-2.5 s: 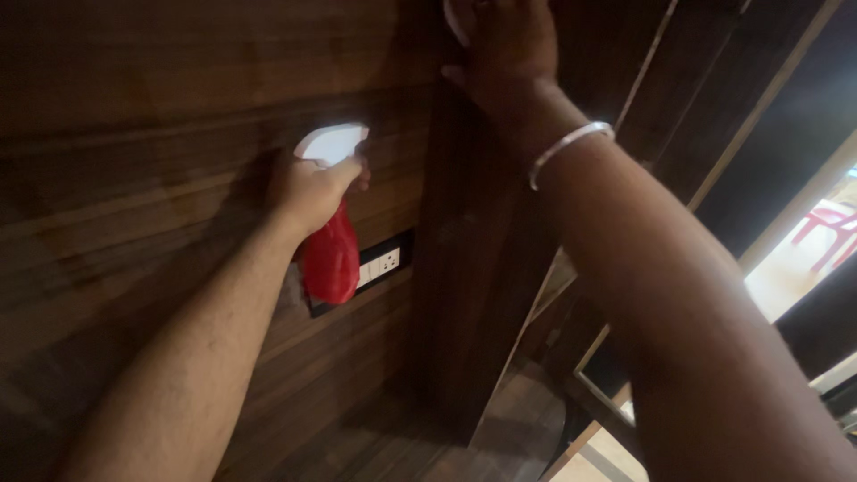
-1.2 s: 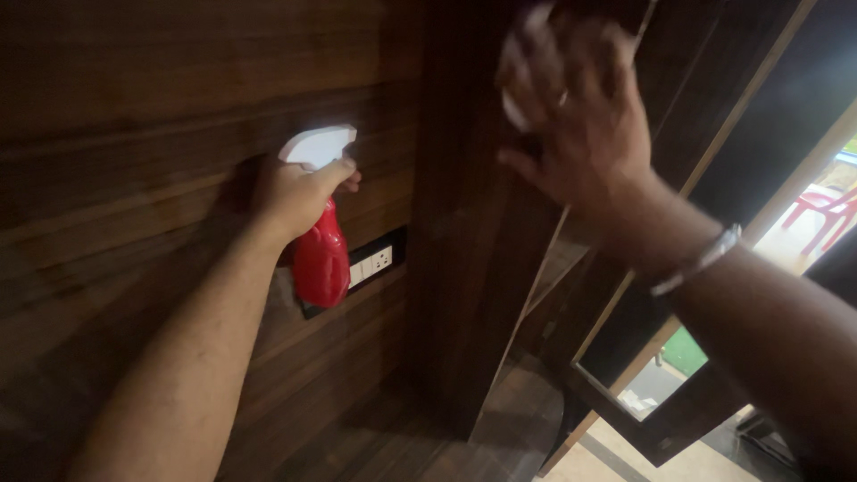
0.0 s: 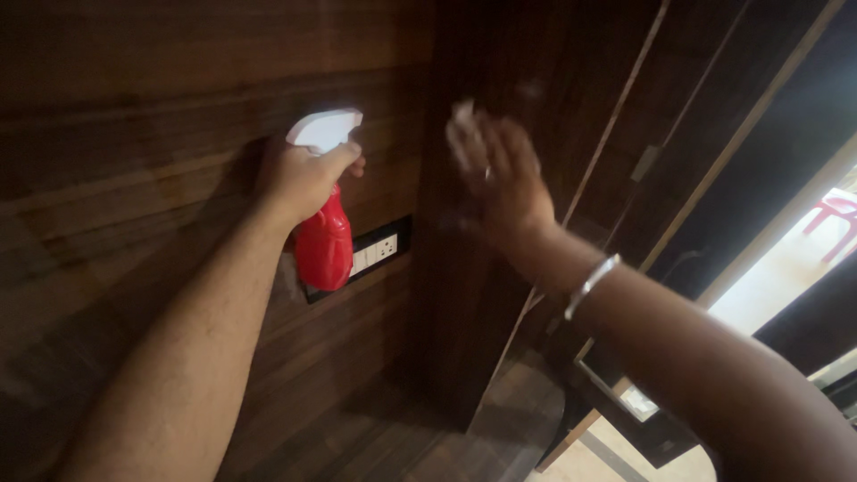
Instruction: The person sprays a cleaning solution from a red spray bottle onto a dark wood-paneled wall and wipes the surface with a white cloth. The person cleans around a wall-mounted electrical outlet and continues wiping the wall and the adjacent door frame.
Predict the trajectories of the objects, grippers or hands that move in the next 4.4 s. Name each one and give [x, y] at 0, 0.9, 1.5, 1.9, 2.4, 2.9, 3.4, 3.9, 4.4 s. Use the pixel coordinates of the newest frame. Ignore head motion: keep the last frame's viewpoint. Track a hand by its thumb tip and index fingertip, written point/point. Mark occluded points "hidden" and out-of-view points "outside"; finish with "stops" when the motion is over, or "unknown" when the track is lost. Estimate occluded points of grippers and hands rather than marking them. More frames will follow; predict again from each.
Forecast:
white cloth: [471, 139] [526, 212] [512, 76] [464, 229] [484, 95] [463, 262] [473, 117] [470, 264] [511, 113]
right hand: [455, 223]/[450, 139] [492, 291]/[488, 208] [465, 172]/[463, 88] [467, 308]/[448, 238] [446, 188]/[448, 99] [468, 333]/[457, 278] [445, 205]/[449, 120] [479, 329]/[453, 264] [472, 210]/[484, 115]

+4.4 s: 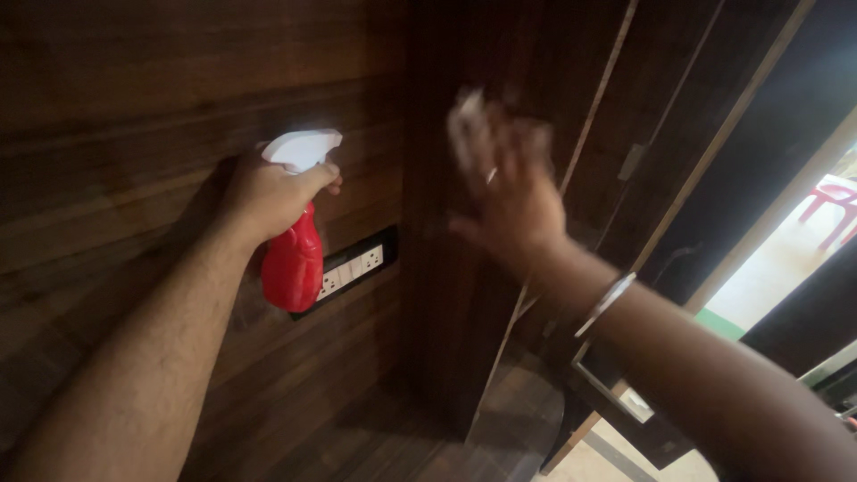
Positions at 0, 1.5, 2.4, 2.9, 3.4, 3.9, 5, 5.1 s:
red spray bottle with white nozzle: [295, 232] [291, 235] [291, 235] [290, 238] [291, 238] [291, 237] [257, 290] [258, 296]
white cloth: [482, 131] [410, 228] [476, 47] [443, 271] [438, 136] [415, 236] [454, 258] [465, 277]
left hand: [328, 169]/[337, 143] [326, 169]/[334, 141] [324, 171]/[330, 147] [322, 173]/[328, 151] [325, 173]/[329, 151] [329, 170]/[334, 159] [283, 224]/[288, 209] [279, 235]/[283, 222]
right hand: [448, 227]/[456, 134] [417, 302]/[401, 232] [423, 169]/[439, 53] [461, 353]/[431, 283] [431, 228]/[418, 145] [425, 313]/[406, 247] [459, 335]/[437, 262] [473, 358]/[451, 289]

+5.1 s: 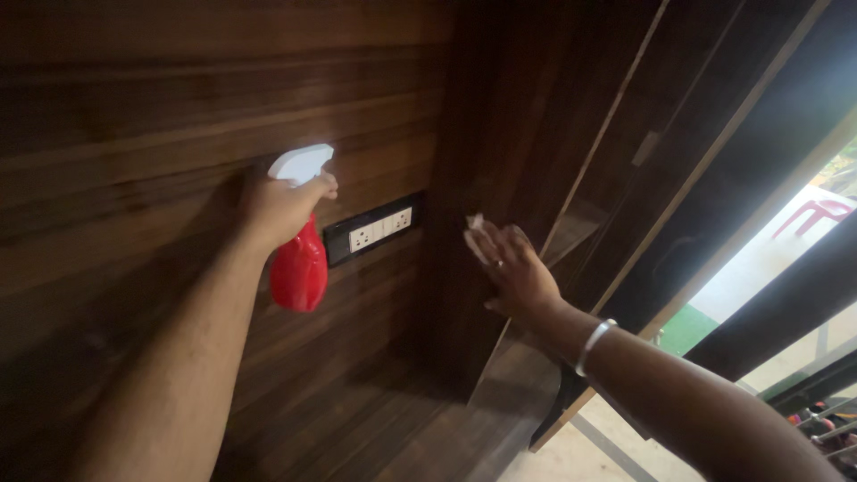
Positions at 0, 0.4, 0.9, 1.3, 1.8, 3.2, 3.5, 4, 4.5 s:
red spray bottle with white nozzle: [300, 237] [277, 263] [274, 270] [275, 270] [274, 271] [276, 275] stops
white cloth: [481, 236] [515, 146] [471, 255] [531, 186] [482, 240] [515, 163] [481, 224] [515, 168] [472, 246]
left hand: [322, 183]/[323, 173] [303, 200]/[308, 179] [294, 217]/[298, 196] [298, 216]/[302, 198] [304, 219]/[309, 211] [301, 226]/[307, 211] [303, 225]/[308, 213] [305, 229]/[309, 214] [307, 226]/[310, 207]
right hand: [484, 308]/[467, 246] [489, 227]/[489, 146] [474, 320]/[468, 270] [505, 257]/[504, 188] [480, 309]/[469, 248] [484, 232]/[495, 163] [472, 292]/[467, 226] [495, 240]/[495, 175] [467, 311]/[463, 257]

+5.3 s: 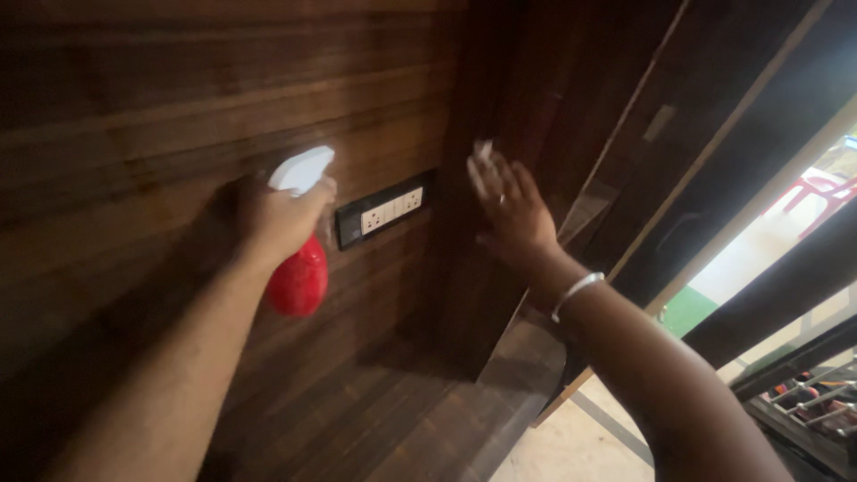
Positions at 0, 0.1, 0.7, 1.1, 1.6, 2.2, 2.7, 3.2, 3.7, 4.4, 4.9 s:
red spray bottle with white nozzle: [299, 240] [313, 233] [373, 225] [367, 261] [349, 307] [330, 326] [303, 316] [272, 290] [235, 236] [229, 257] [228, 255]
white cloth: [485, 165] [482, 193] [533, 182] [532, 208] [508, 245] [493, 251] [480, 245] [491, 206] [559, 39] [607, 47] [510, 230]
left hand: [328, 180]/[324, 178] [341, 177]/[338, 182] [407, 161]/[404, 147] [399, 211]/[399, 193] [378, 260]/[380, 247] [354, 283]/[356, 286] [320, 273]/[326, 253] [294, 241]/[303, 231] [254, 172]/[259, 142] [265, 210]/[275, 205] [266, 209]/[275, 213]
right hand: [471, 237]/[468, 166] [476, 263]/[471, 197] [511, 257]/[516, 183] [507, 280]/[518, 206] [495, 311]/[495, 246] [484, 316]/[483, 256] [476, 307]/[470, 250] [481, 274]/[476, 213] [506, 139]/[528, 43] [550, 145]/[575, 41] [499, 299]/[494, 229]

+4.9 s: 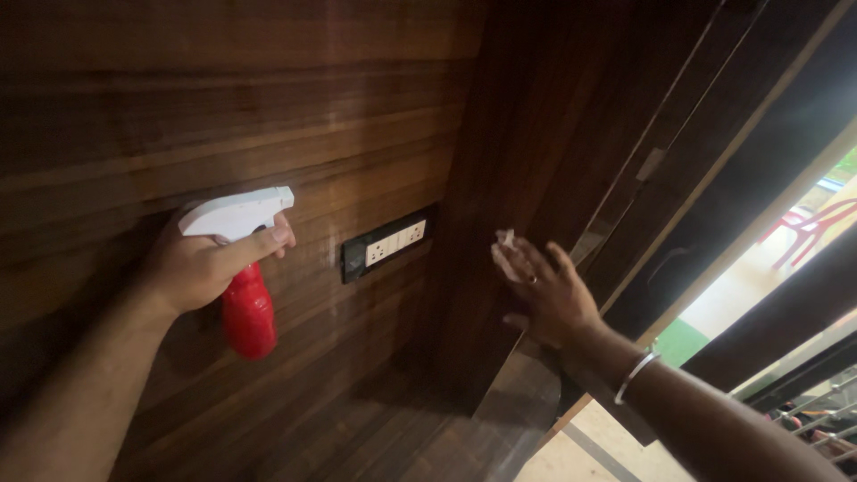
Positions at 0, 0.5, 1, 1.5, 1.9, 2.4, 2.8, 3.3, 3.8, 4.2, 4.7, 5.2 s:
red spray bottle with white nozzle: [242, 277] [242, 272] [242, 276] [246, 275] [245, 277] [245, 273] [243, 270] [240, 264] [244, 262] [245, 264] [247, 269] [249, 258]
white cloth: [509, 253] [633, 29] [530, 213] [557, 112] [533, 188] [543, 149] [613, 131] outside outside outside outside outside
left hand: [280, 233]/[287, 237] [277, 230]/[286, 226] [275, 233]/[288, 224] [277, 234]/[286, 232] [279, 233]/[287, 232] [275, 235]/[287, 234] [279, 226]/[284, 230] [277, 219]/[286, 218] [278, 220]/[287, 222] [285, 218]/[292, 221] [282, 227]/[287, 228] [279, 215]/[287, 209]
right hand: [500, 320]/[493, 252] [562, 120]/[625, 6] [522, 273]/[511, 215] [512, 187]/[525, 105] [501, 255]/[498, 188] [510, 231]/[524, 144] [561, 200]/[593, 110] [667, 68]/[670, 17] [536, 67]/outside [500, 32]/outside [495, 36]/outside [582, 49]/outside

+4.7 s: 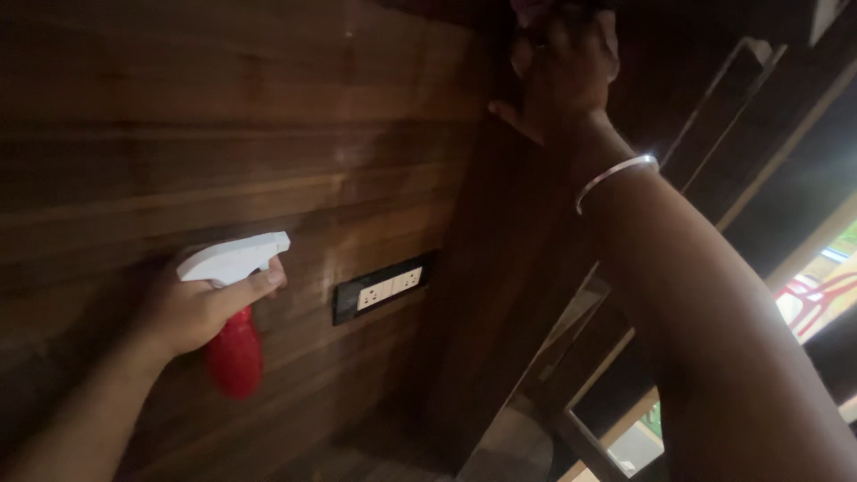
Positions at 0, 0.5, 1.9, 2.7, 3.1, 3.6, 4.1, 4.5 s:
red spray bottle with white nozzle: [233, 319] [236, 308] [383, 165] [377, 172] [381, 169] [384, 177] [382, 181] [386, 185]
white cloth: [562, 24] [690, 61] [650, 118] [567, 225] [704, 55] [568, 247] [656, 121] [599, 224]
left hand: [273, 279]/[278, 279] [272, 267]/[281, 261] [437, 104]/[444, 99] [436, 121]/[438, 104] [440, 115]/[439, 102] [441, 127]/[441, 102] [440, 129]/[441, 104] [443, 133]/[442, 106]
right hand: [496, 112]/[525, 41] [575, 132]/[619, 46] [574, 217]/[603, 154] [518, 302]/[528, 227] [585, 150]/[625, 60] [522, 324]/[539, 256] [564, 207]/[586, 123] [532, 289]/[559, 219]

